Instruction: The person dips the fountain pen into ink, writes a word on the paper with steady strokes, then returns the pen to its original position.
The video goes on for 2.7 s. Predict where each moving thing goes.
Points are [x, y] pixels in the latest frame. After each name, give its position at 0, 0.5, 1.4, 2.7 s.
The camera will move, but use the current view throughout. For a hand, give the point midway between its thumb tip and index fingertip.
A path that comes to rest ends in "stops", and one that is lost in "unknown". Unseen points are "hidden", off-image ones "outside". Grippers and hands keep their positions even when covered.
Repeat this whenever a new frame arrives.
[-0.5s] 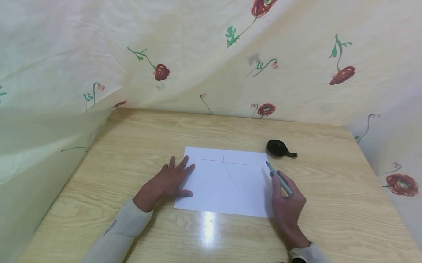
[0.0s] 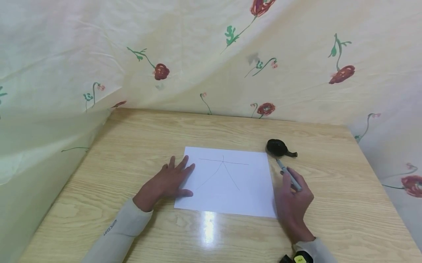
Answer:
gray pen: [289, 175] [292, 172] [299, 163] hidden
right hand: [294, 170] [299, 170] [308, 164] unknown

